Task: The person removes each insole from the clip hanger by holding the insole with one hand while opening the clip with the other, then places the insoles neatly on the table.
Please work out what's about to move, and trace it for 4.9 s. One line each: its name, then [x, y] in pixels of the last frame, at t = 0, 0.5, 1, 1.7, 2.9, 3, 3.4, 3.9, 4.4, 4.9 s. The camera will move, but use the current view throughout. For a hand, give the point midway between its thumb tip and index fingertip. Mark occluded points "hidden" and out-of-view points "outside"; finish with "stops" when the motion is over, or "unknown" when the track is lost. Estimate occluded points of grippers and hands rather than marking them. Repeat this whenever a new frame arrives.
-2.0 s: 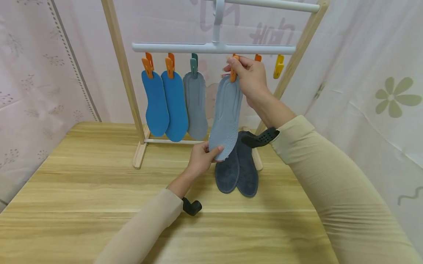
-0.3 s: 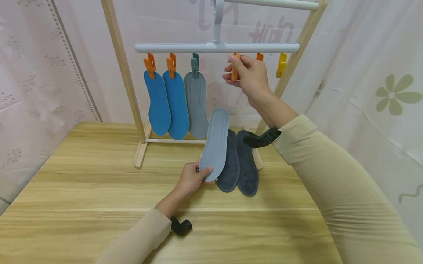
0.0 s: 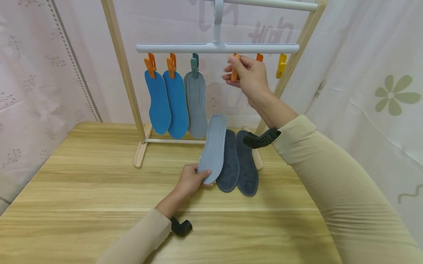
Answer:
light gray insole: [213, 150] [210, 156] [211, 158] [212, 158] [210, 163] stops
light gray insole: [196, 106] [196, 106] [196, 106] [196, 106] [198, 105] [197, 106] [201, 110] [204, 113] [203, 117] [198, 118]
left hand: [218, 171] [216, 173] [217, 175] [213, 169] [205, 131] [204, 132] [212, 138] [219, 143] [219, 146] [214, 148]

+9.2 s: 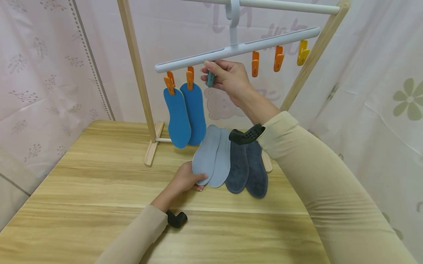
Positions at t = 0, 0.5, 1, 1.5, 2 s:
left hand: [212, 173] [207, 165] [208, 160] [201, 144] [196, 136]

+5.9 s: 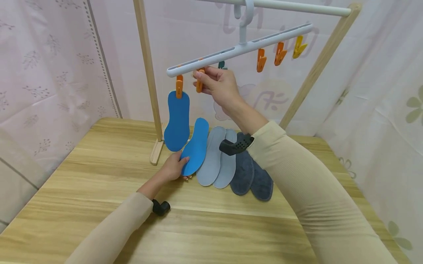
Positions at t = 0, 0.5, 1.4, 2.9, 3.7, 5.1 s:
bright blue insole: [177, 122] [177, 122] [177, 122] [190, 129] [186, 129] [185, 133]
left hand: [195, 156] [194, 160] [190, 157] [196, 143] [195, 142] [195, 146]
right hand: [202, 71] [203, 72] [205, 73] [207, 75] [214, 79] [191, 84]

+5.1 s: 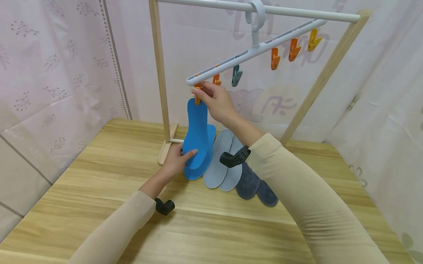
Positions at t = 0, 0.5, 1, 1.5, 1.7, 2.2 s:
bright blue insole: [196, 134] [197, 134] [193, 142] [181, 142] [181, 143] [183, 146]
white hanger with colored clips: [255, 51] [264, 51] [267, 54] [263, 54] [259, 54] [254, 55]
left hand: [203, 148] [203, 149] [196, 155] [183, 153] stops
right hand: [201, 87] [205, 84] [206, 81] [201, 80] [196, 81] [188, 80]

